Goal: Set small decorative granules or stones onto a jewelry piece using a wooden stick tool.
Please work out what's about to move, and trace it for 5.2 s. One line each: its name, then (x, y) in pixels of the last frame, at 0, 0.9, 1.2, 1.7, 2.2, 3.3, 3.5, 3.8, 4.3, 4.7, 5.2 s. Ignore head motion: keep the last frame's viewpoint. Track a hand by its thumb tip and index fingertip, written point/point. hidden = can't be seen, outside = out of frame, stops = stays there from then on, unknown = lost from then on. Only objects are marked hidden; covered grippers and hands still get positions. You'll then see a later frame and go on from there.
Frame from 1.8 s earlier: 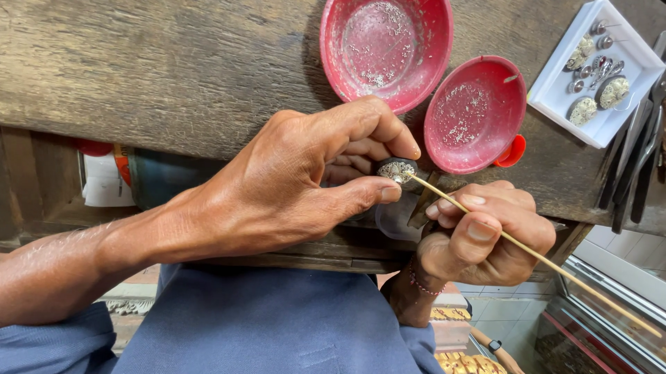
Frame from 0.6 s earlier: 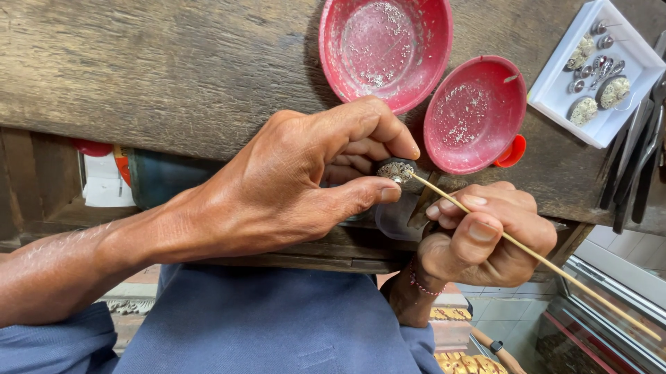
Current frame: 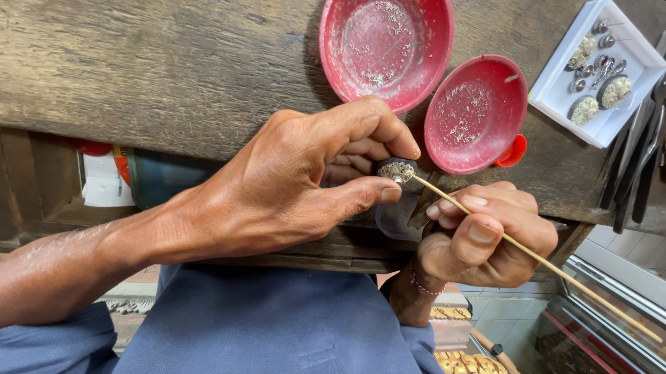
round ornate silver jewelry piece on dark base: (396, 170) (396, 170) (397, 169) (396, 171) (404, 169) (407, 163) stops
thin wooden stick: (536, 258) (535, 256) (536, 256) (536, 256) (547, 257) (582, 228) (580, 228) (579, 227) (579, 224) (579, 224) (578, 240)
left hand: (396, 196)/(408, 161) (395, 195)/(409, 161) (395, 194)/(409, 161) (398, 195)/(408, 161) (402, 191)/(416, 154) (402, 186)/(419, 145) stops
right hand: (492, 219)/(483, 212) (490, 217)/(480, 209) (490, 218)/(483, 211) (490, 216)/(481, 210) (508, 220)/(492, 210) (548, 183)/(533, 190) (544, 181)/(532, 188) (540, 180)/(532, 188) (537, 176)/(526, 182) (539, 177)/(528, 182) (550, 208)/(529, 206)

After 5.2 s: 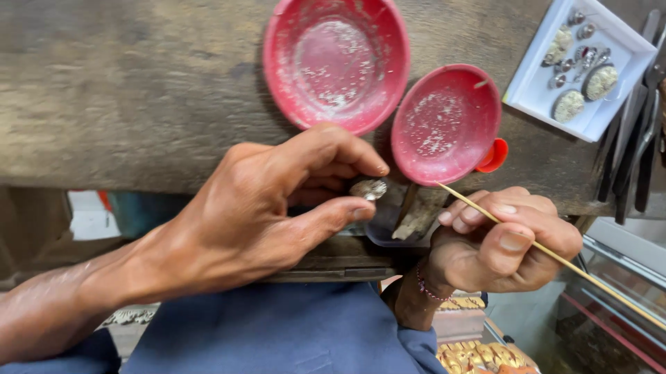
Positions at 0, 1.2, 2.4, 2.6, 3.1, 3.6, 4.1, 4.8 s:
round ornate silver jewelry piece on dark base: (369, 189) (358, 198) (358, 199) (359, 199) (367, 200) (377, 204) (403, 219) (412, 224)
thin wooden stick: (554, 257) (504, 274) (501, 273) (501, 274) (506, 283) (489, 260) (469, 230) (485, 221)
left hand: (369, 212)/(378, 170) (363, 221)/(370, 191) (363, 221)/(368, 189) (362, 220)/(370, 190) (368, 223)/(383, 186) (375, 230)/(412, 172) (398, 246)/(443, 180) (404, 249)/(455, 174)
right hand: (522, 226)/(506, 219) (459, 239)/(453, 227) (458, 240)/(453, 227) (459, 240)/(453, 227) (479, 250)/(477, 228) (483, 234)/(489, 207) (461, 191)/(447, 170) (488, 179)/(470, 159)

